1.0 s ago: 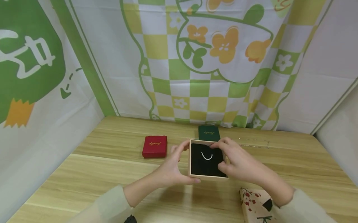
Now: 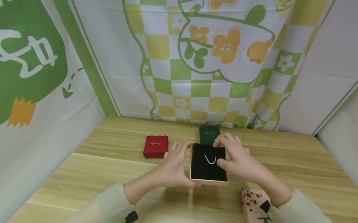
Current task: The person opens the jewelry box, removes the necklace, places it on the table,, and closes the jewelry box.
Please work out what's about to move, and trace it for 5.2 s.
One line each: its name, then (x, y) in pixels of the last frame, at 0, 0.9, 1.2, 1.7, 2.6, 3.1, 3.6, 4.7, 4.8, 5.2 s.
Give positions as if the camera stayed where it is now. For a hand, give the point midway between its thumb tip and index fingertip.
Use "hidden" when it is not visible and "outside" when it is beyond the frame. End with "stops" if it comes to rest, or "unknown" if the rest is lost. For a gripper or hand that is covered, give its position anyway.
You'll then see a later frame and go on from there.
beige jewelry box base: (209, 165) (208, 169) (208, 174) (205, 179) (197, 192) (195, 196) stops
black foam insert: (208, 162) (209, 163) (211, 157) (223, 149) (244, 139) (234, 162) (229, 169) (224, 172) (225, 173) (223, 176)
silver chain necklace: (211, 162) (210, 162) (214, 156) (225, 148) (245, 138) (235, 160) (230, 168) (224, 171) (224, 171) (224, 174)
left hand: (193, 161) (192, 163) (192, 166) (190, 173) (183, 186) (187, 181) (205, 162) (203, 167) (204, 168) (208, 167)
right hand: (211, 154) (212, 147) (216, 142) (229, 135) (251, 127) (238, 146) (232, 153) (225, 164) (222, 169) (219, 173)

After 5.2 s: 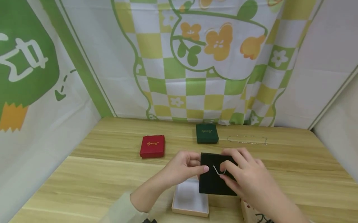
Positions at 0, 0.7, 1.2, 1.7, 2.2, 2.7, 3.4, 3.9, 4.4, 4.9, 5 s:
black foam insert: (218, 174) (218, 175) (218, 178) (217, 178) (216, 178) (215, 178) (215, 177) (214, 176) (215, 177) (210, 178) (209, 178)
silver chain necklace: (219, 172) (219, 172) (220, 174) (223, 172) (223, 170) (226, 168) (228, 166) (231, 163) (234, 161) (231, 161) (231, 160)
left hand: (203, 166) (203, 166) (204, 169) (204, 169) (203, 170) (200, 171) (199, 171) (199, 171) (198, 171) (193, 172) (193, 172)
right hand: (214, 172) (217, 172) (219, 176) (223, 174) (226, 173) (229, 169) (235, 166) (243, 162) (248, 158) (247, 155) (247, 155)

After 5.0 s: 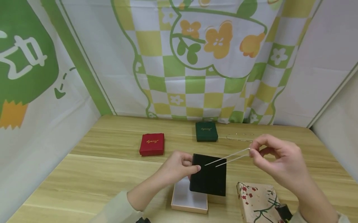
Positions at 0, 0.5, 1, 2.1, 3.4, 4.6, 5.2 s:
black foam insert: (209, 175) (207, 176) (203, 176) (199, 175) (196, 175) stops
silver chain necklace: (230, 158) (230, 158) (234, 155) (240, 148) (284, 136) (243, 123) (245, 138)
left hand: (192, 170) (190, 170) (188, 170) (182, 169) (178, 169) stops
right hand: (245, 152) (245, 153) (256, 145) (267, 132) (283, 117) (244, 111) (247, 118)

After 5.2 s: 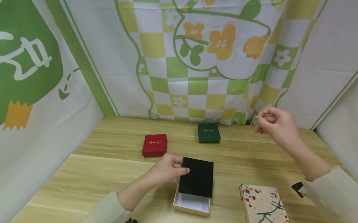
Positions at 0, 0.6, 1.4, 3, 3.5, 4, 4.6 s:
silver chain necklace: (248, 139) (268, 151) (274, 159) stops
left hand: (178, 171) (179, 171) (179, 172) (178, 172) (177, 172) (176, 171) (170, 167)
right hand: (251, 119) (271, 125) (282, 134) (292, 155) unknown

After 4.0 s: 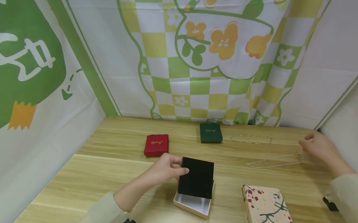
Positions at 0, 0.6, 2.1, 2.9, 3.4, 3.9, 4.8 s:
beige jewelry box base: (194, 199) (194, 199) (193, 200) (200, 181) (196, 179) (192, 177) (196, 169)
black foam insert: (196, 178) (193, 175) (185, 179) (188, 175) (193, 174) (191, 173) (195, 167)
left hand: (178, 171) (172, 168) (165, 171) (168, 168) (175, 167) (176, 166) (180, 163)

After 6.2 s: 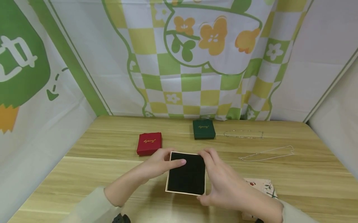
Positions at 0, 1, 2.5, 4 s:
beige jewelry box base: (187, 173) (196, 164) (198, 157) (195, 156)
black foam insert: (187, 173) (196, 164) (198, 158) (191, 156)
floral box lid: (260, 196) (260, 196) (260, 196) (218, 154)
right hand: (193, 172) (200, 164) (243, 196) (210, 155)

